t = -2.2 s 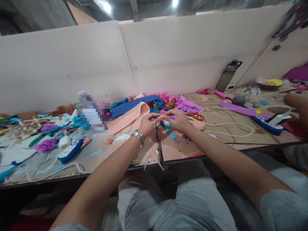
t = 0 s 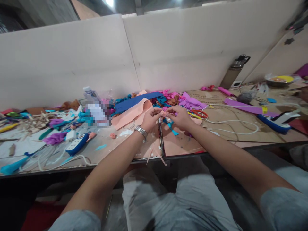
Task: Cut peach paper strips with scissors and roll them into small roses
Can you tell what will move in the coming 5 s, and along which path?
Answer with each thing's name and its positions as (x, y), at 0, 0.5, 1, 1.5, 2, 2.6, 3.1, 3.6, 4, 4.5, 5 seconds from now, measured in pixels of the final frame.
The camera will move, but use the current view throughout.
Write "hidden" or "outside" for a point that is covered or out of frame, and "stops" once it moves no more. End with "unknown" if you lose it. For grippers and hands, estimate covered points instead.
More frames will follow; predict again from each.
peach paper strip: (196, 121) (196, 122) (196, 121) (196, 121) (196, 121) (164, 114) stops

